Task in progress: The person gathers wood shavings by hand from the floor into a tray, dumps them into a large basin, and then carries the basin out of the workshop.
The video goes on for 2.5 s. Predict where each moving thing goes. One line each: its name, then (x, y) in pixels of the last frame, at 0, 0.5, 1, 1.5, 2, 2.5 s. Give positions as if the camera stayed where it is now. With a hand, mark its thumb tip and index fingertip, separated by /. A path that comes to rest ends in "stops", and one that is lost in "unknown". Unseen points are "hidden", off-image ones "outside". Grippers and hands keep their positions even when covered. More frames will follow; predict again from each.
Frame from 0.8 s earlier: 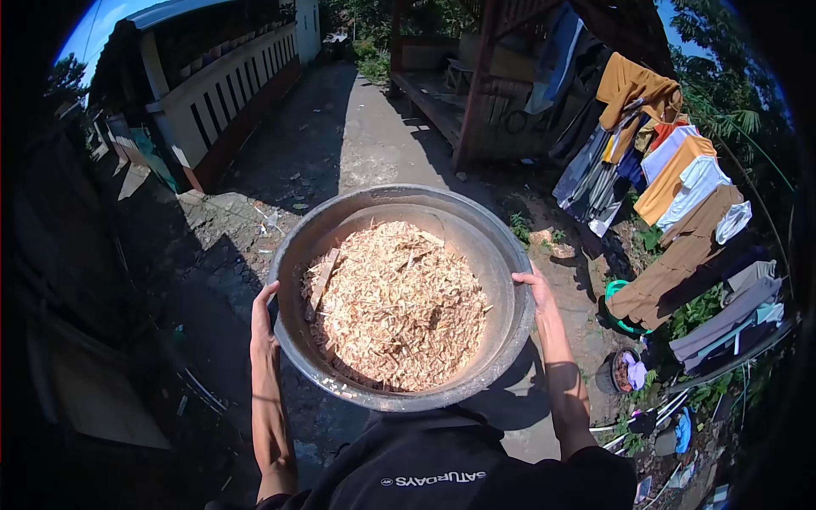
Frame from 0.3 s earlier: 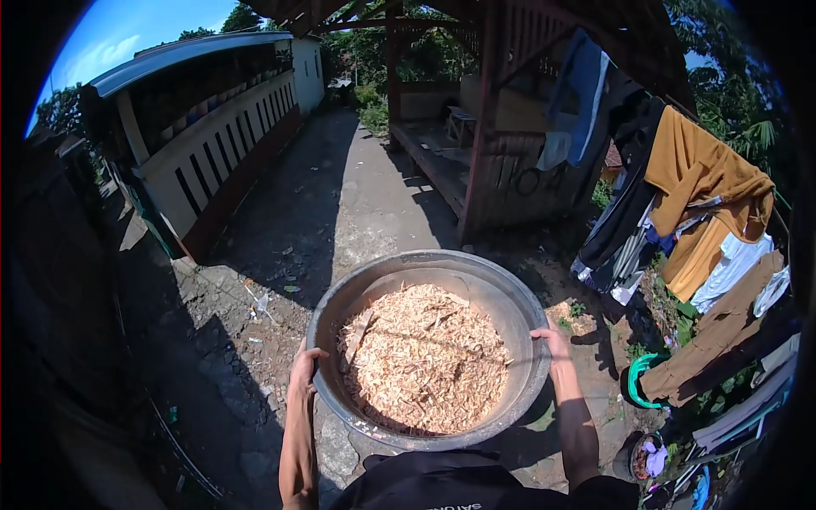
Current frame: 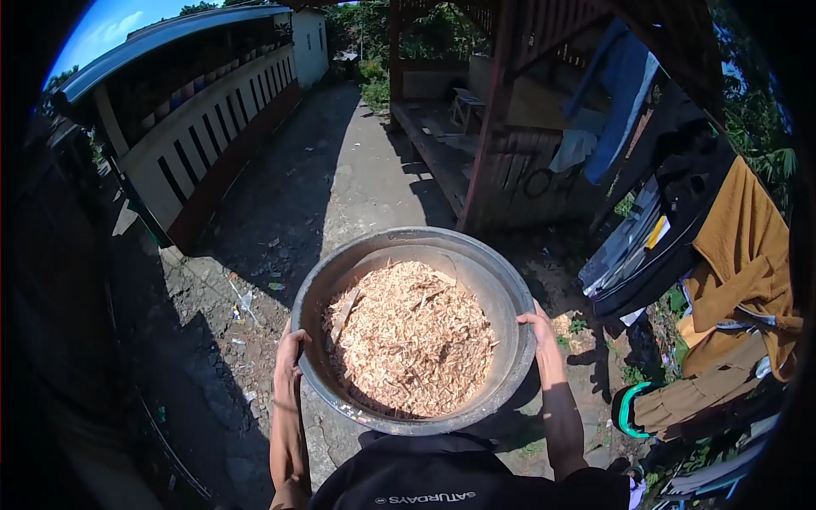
large gray basin of wood shavings: (413, 330) (408, 197) (396, 147) (382, 116) (375, 100) (365, 87)
left hand: (307, 340)/(305, 313) (332, 211)/(331, 199) (348, 152)/(345, 148) (342, 124)/(340, 124) (342, 107)/(341, 107) (336, 93)/(336, 92)
right hand: (520, 322)/(518, 294) (479, 195)/(478, 186) (449, 140)/(448, 137) (421, 108)/(420, 107) (407, 93)/(407, 93) (392, 81)/(392, 82)

